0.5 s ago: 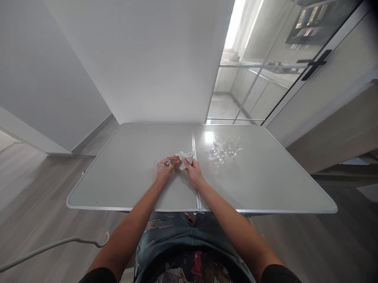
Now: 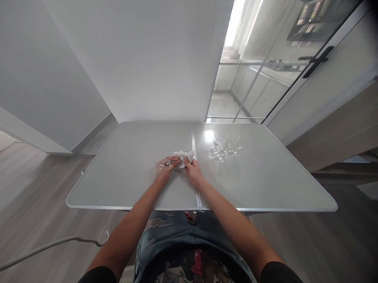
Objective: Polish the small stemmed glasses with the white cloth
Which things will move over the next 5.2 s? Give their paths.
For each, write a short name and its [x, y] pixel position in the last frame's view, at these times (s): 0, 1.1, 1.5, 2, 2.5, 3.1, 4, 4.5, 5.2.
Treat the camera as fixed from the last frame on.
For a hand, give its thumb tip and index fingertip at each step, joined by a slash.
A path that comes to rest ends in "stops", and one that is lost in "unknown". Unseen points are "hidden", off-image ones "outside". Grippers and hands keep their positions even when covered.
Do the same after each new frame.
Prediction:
white cloth: [184, 159] [186, 160] [185, 161] [185, 163] [185, 162] [185, 161] [184, 163] [184, 164] [190, 166]

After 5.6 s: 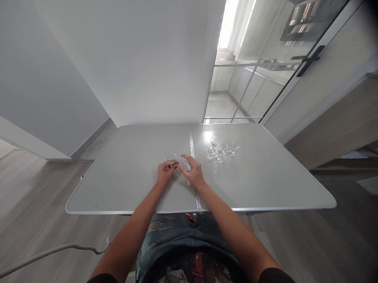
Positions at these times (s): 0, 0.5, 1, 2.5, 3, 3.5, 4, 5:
white cloth: [188, 171] [187, 173] [221, 175] [195, 167] [192, 169] [192, 169] [192, 168] [235, 174]
small clear stemmed glass: [172, 160] [182, 161] [216, 164] [232, 155] stops
left hand: [178, 164]/[178, 164] [180, 168]/[181, 172] [183, 167]/[182, 168] [190, 162]/[185, 169] [191, 161]/[187, 168] [192, 161]/[186, 168] [191, 161]/[186, 168] [223, 161]/[216, 156]
right hand: [181, 166]/[181, 157] [179, 167]/[179, 164] [215, 165]/[217, 161] [192, 165]/[191, 167] [189, 168]/[189, 168] [190, 167]/[189, 168] [190, 167]/[189, 169] [232, 158]/[235, 156]

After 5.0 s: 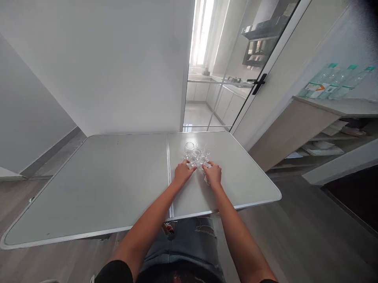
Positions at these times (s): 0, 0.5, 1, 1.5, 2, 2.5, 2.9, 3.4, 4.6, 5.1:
white cloth: [207, 178] [205, 177] [143, 172] [135, 171] [147, 178] [210, 172] [208, 167] [168, 182] [131, 183] [199, 173]
small clear stemmed glass: [205, 161] [204, 160] [139, 159] [129, 158] stops
small clear stemmed glass: [192, 161] [188, 159] [112, 166] [112, 163] stops
small clear stemmed glass: [189, 151] [189, 151] [189, 151] [189, 151] [189, 151] [189, 153] [191, 152] [125, 178] [100, 179] [100, 178]
small clear stemmed glass: [206, 153] [206, 153] [206, 153] [206, 153] [206, 153] [208, 153] [208, 154] [172, 166] [122, 169] [116, 171]
left hand: [196, 167]/[190, 163] [191, 164]/[191, 166] [119, 169]/[121, 170] [117, 169]/[119, 169] [120, 171]/[111, 170] [190, 161]/[184, 155] [191, 155]/[192, 155] [130, 179]/[130, 178] [112, 183]/[104, 183] [122, 193]/[118, 205]
right hand: [204, 164]/[207, 162] [204, 165]/[204, 165] [137, 163]/[136, 164] [129, 162]/[130, 163] [139, 168]/[143, 168] [206, 160]/[211, 155] [205, 156]/[207, 156] [162, 169]/[163, 170] [126, 177]/[130, 172] [195, 159]/[203, 156]

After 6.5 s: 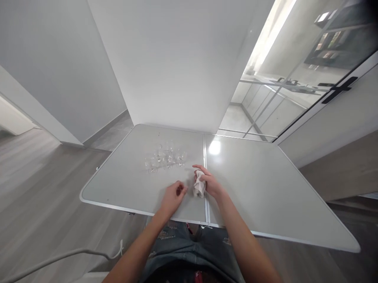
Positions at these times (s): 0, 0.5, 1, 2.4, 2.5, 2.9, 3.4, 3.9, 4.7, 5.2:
white cloth: [199, 184] [213, 177] [214, 167] [210, 174] [213, 172] [215, 174] [213, 181] [222, 181] [222, 201] [214, 199]
left hand: [186, 188]/[184, 191] [210, 170]/[209, 173] [205, 165]/[206, 165] [208, 165]/[207, 164] [215, 174]/[208, 161] [207, 165]/[208, 164] [211, 168]/[211, 173] [218, 190]/[219, 188] [204, 191]/[206, 189] [196, 174]/[190, 167]
right hand: [200, 178]/[193, 167] [218, 172]/[214, 163] [228, 171]/[225, 158] [215, 172]/[211, 169] [217, 169]/[212, 166] [221, 170]/[219, 165] [221, 178]/[218, 164] [242, 173]/[237, 176] [236, 190]/[240, 185] [226, 201]/[230, 204]

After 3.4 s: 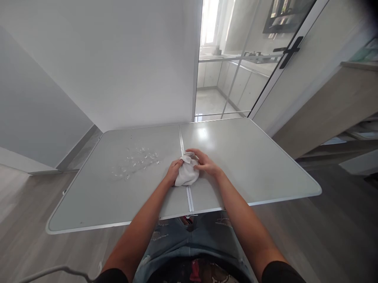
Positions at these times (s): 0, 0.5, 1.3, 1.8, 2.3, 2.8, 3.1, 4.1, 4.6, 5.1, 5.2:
white cloth: [187, 171] [195, 170] [202, 188] [195, 188] [222, 166] [196, 156] [186, 152] [193, 169] [201, 161] [197, 156] [198, 155]
small clear stemmed glass: [154, 157] [154, 157] [154, 157] [154, 157] [155, 157] [181, 158] [182, 161] [191, 168] [194, 166] [190, 163] [191, 162]
left hand: [184, 159]/[186, 164] [194, 179]/[195, 176] [184, 184]/[185, 181] [170, 170]/[163, 165] [163, 160]/[155, 156] [177, 161]/[176, 158] [178, 164]/[177, 160] [182, 171]/[185, 167] [186, 173]/[188, 167] [184, 170]/[184, 164] [184, 169]/[184, 164]
right hand: [193, 167]/[189, 154] [210, 157]/[208, 160] [212, 173]/[217, 167] [205, 187]/[209, 189] [233, 167]/[235, 166] unknown

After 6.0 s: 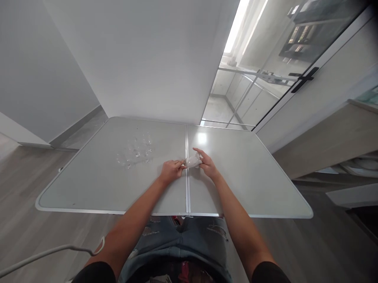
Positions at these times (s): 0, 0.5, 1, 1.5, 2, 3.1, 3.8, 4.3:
white cloth: [194, 160] [194, 161] [194, 162] [195, 160] [194, 162] [189, 168] [191, 147] [183, 156]
small clear stemmed glass: [191, 161] [191, 162] [190, 164] [191, 161] [191, 163] hidden [181, 154] hidden
left hand: [186, 167]/[185, 164] [185, 166]/[184, 163] [186, 167]/[185, 164] [186, 166]/[185, 164] [186, 167]/[185, 164] [187, 173]/[184, 176] [181, 158]/[180, 163] [185, 168]/[183, 168]
right hand: [200, 166]/[195, 149] [199, 166]/[195, 149] [199, 167]/[194, 150] [199, 165]/[197, 149] [201, 159]/[198, 147] [202, 162]/[194, 165] [190, 167]/[187, 151] [190, 165]/[184, 158]

